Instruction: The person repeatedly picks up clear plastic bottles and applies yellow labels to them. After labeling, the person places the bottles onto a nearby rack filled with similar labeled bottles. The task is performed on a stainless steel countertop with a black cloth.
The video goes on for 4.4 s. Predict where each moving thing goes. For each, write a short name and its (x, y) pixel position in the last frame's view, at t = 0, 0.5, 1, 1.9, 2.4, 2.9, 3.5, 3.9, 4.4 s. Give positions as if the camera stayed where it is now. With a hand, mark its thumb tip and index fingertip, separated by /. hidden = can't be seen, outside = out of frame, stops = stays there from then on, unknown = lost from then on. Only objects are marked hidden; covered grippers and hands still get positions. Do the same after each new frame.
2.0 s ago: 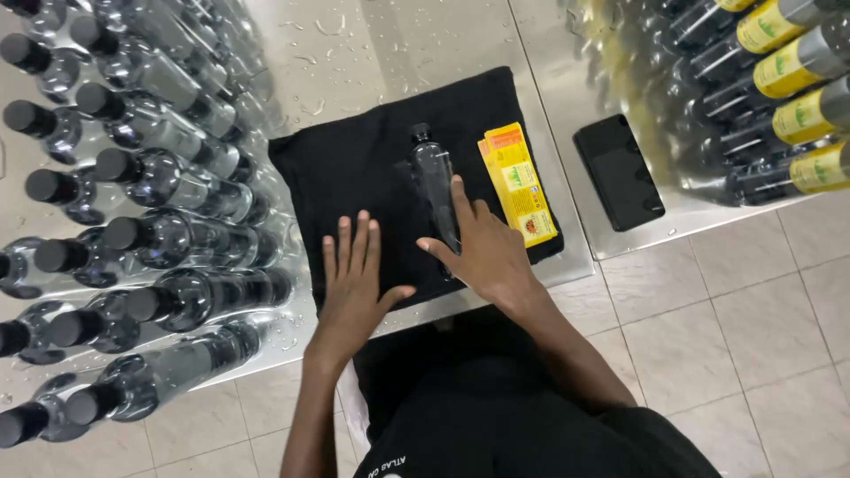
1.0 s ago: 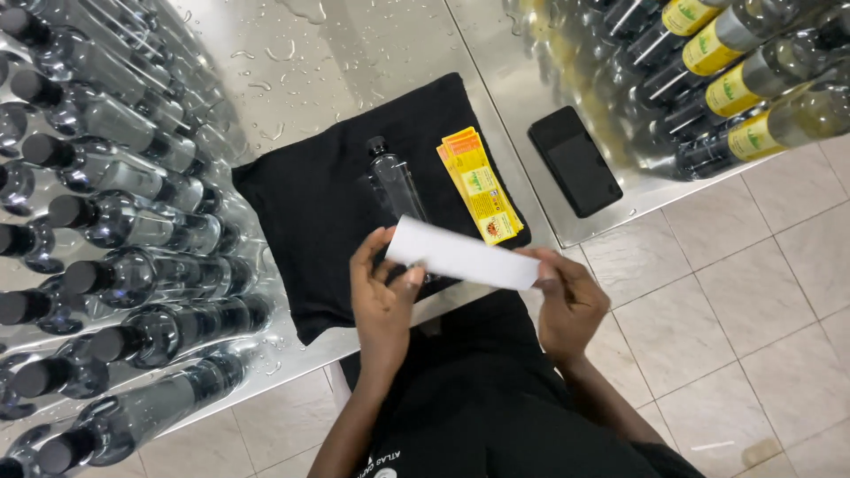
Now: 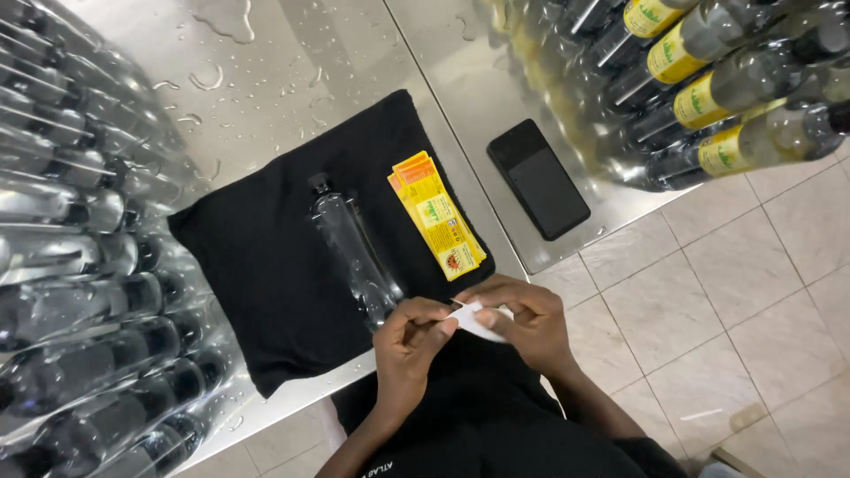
yellow label: (475, 320) (448, 330) (338, 399) (390, 363) (415, 380) (385, 355) (405, 404) (419, 371) (428, 337)
white label backing strips: hidden hidden hidden hidden hidden hidden hidden (303, 325) (264, 329)
left hand: (453, 323)/(447, 317) (435, 324)/(430, 315) (306, 367)/(302, 338) (405, 360)/(388, 341) (421, 376)/(412, 352) (451, 403)/(413, 369) (403, 377)/(412, 358) (229, 334)/(229, 322) (287, 350)/(294, 334)
right hand: (475, 316)/(470, 305) (454, 315)/(462, 304) (403, 442)/(401, 405) (438, 376)/(436, 327) (431, 361)/(425, 351) (436, 358)/(435, 370) (414, 387)/(408, 379) (468, 372)/(468, 371) (456, 337)/(450, 315)

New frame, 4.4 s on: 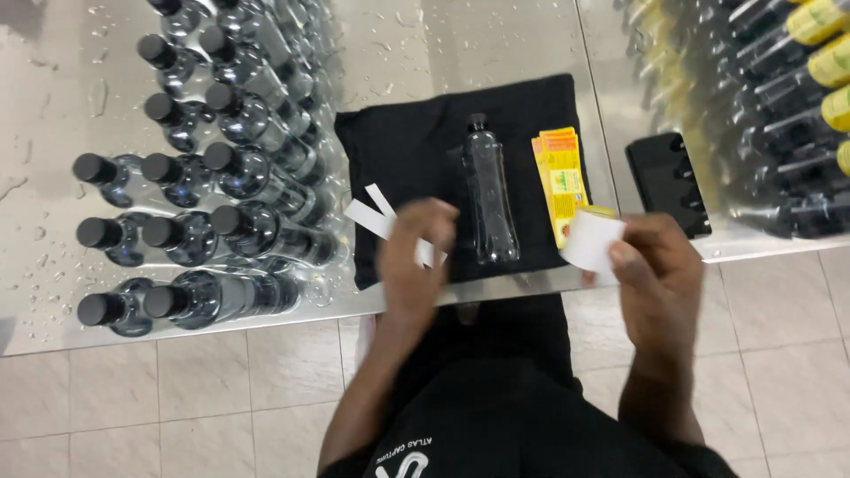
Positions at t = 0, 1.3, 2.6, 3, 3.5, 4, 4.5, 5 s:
clear plastic bottle with black cap: (489, 190) (489, 190) (489, 190) (489, 190) (489, 190) (489, 190) (489, 190) (506, 179)
yellow label: (594, 239) (571, 226) (498, 177) (496, 176) (496, 176) (494, 175) (494, 177) (509, 184)
left hand: (436, 230)/(448, 218) (540, 331)/(522, 342) (465, 182)/(460, 200) (464, 180)/(458, 196) (466, 182)/(459, 196) (465, 182)/(459, 197) (468, 181)/(465, 192) (474, 184)/(463, 197)
right hand: (616, 251)/(609, 235) (586, 226)/(589, 216) (508, 176)/(525, 168) (508, 174)/(522, 167) (510, 173)/(523, 166) (508, 172)/(521, 173) (504, 175)/(521, 182) (499, 231)/(500, 200)

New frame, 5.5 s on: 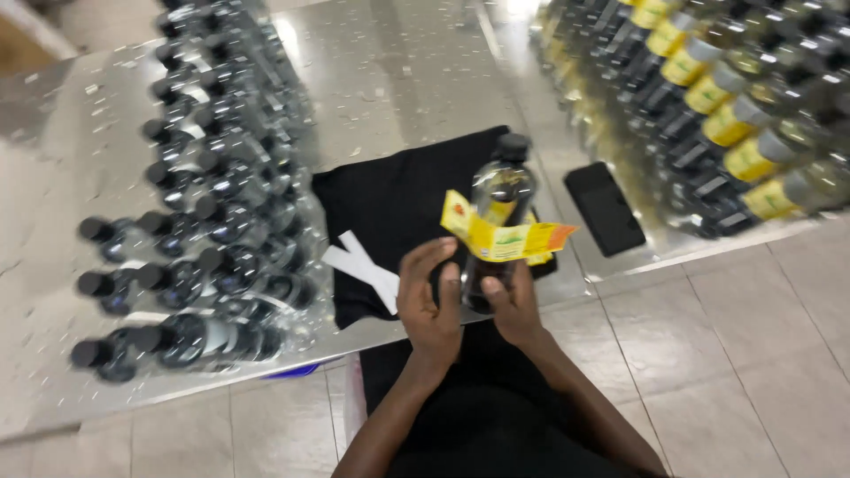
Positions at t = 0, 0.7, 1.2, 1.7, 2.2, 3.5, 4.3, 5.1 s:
clear plastic bottle with black cap: (498, 223) (481, 258) (492, 262) (459, 252) (457, 250) (479, 240) (507, 231) outside
yellow label: (505, 239) (496, 289) (519, 290) (478, 275) (473, 266) (490, 250) (507, 250) outside
left hand: (452, 267)/(450, 247) (467, 309)/(473, 231) (520, 287)/(457, 199) (475, 265)/(457, 193) (463, 261)/(477, 207) (521, 259)/(509, 219) (534, 271)/(491, 220) (419, 318)/(399, 303)
right hand: (495, 277)/(495, 241) (468, 312)/(492, 261) (489, 328)/(491, 295) (482, 314)/(480, 276) (472, 304)/(502, 254) (497, 293)/(529, 252) (503, 288)/(528, 247) outside

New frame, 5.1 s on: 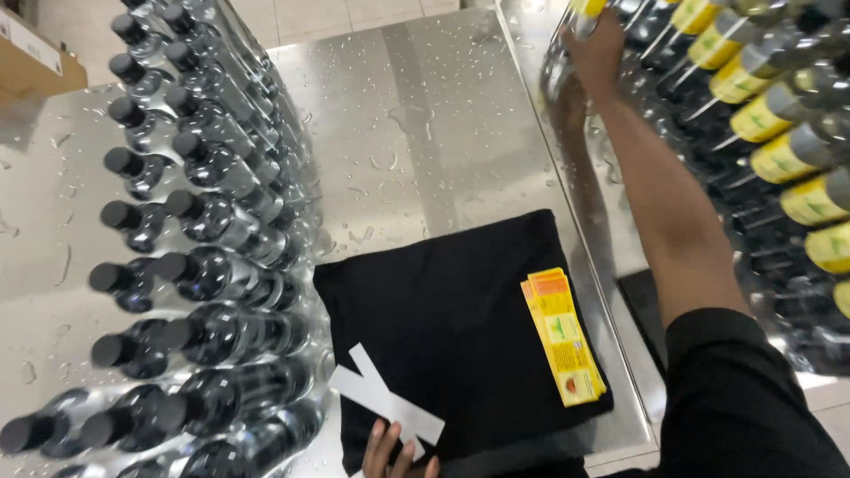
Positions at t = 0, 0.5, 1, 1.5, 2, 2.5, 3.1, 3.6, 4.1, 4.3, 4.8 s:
clear plastic bottle with black cap: (246, 333) (246, 333) (246, 333) (246, 333) (328, 333) (482, 320) (467, 405) stops
yellow label: hidden hidden hidden (561, 345) (561, 345) (561, 345) (561, 345) (555, 381) (529, 448) (503, 464) outside

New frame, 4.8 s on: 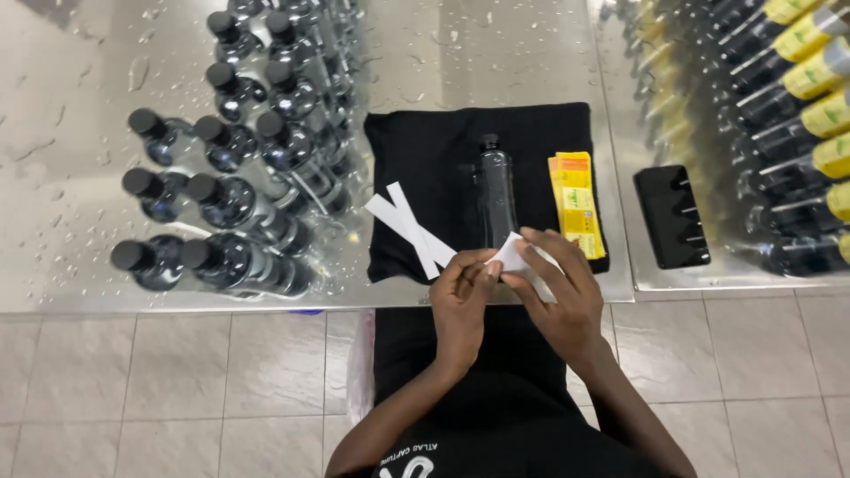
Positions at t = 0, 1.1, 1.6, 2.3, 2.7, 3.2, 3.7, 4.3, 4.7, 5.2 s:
yellow label: (521, 260) (519, 264) (530, 252) (501, 270) (584, 284) (502, 236) (507, 235) (508, 217) (506, 192) (504, 192)
white label backing paper: hidden hidden hidden (462, 243) (413, 223) (401, 211) stops
left hand: (497, 261)/(496, 252) (506, 242)/(504, 230) (515, 295)/(520, 270) (455, 235)/(461, 232) (378, 175)/(380, 169) (449, 223)/(488, 221) (464, 224)/(463, 217) (473, 207)/(466, 213) (478, 180)/(470, 182) (476, 180)/(466, 188)
right hand: (501, 272)/(518, 243) (616, 271)/(601, 265) (581, 261)/(573, 259) (526, 283)/(523, 271) (642, 291)/(639, 283) (528, 286)/(512, 281) (579, 255)/(569, 223) (534, 204)/(538, 211) (522, 180)/(527, 175) (521, 180)/(528, 181)

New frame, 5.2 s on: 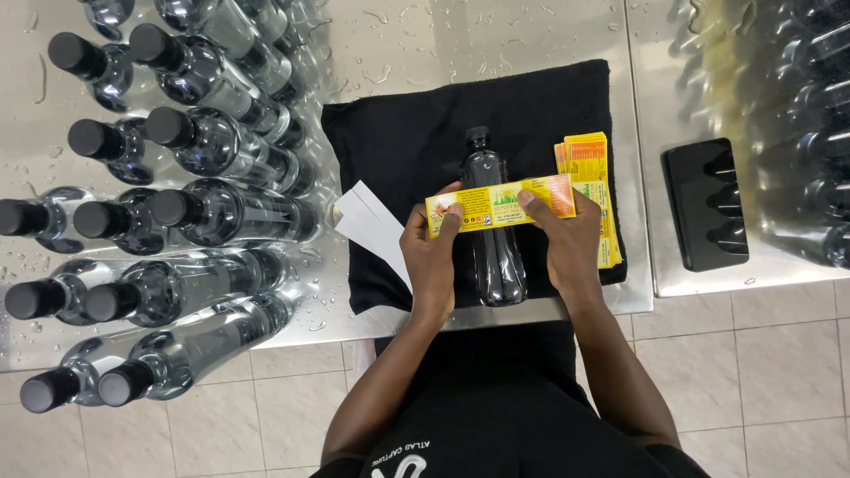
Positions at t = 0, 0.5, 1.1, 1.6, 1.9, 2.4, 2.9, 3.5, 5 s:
clear plastic bottle with black cap: (491, 219) (491, 219) (491, 219) (533, 234) (559, 236) (563, 284) (512, 291) (499, 283) (539, 284)
yellow label: (501, 204) (501, 204) (497, 203) (524, 249) (551, 254) (571, 318) (541, 332) (530, 305) (549, 307)
left hand: (464, 204)/(454, 207) (465, 205)/(454, 206) (468, 203)/(463, 208) (505, 260)/(487, 246) (489, 286)/(433, 239) (518, 342)/(526, 303) (487, 369)/(511, 255) (548, 349)/(494, 235) (594, 339)/(566, 254)
right hand: (520, 195)/(531, 190) (522, 195)/(531, 194) (505, 201)/(522, 208) (493, 310)/(507, 246) (508, 306)/(522, 255) (495, 306)/(540, 267) (483, 307)/(535, 268) (513, 344)/(507, 297) (525, 325)/(590, 289)

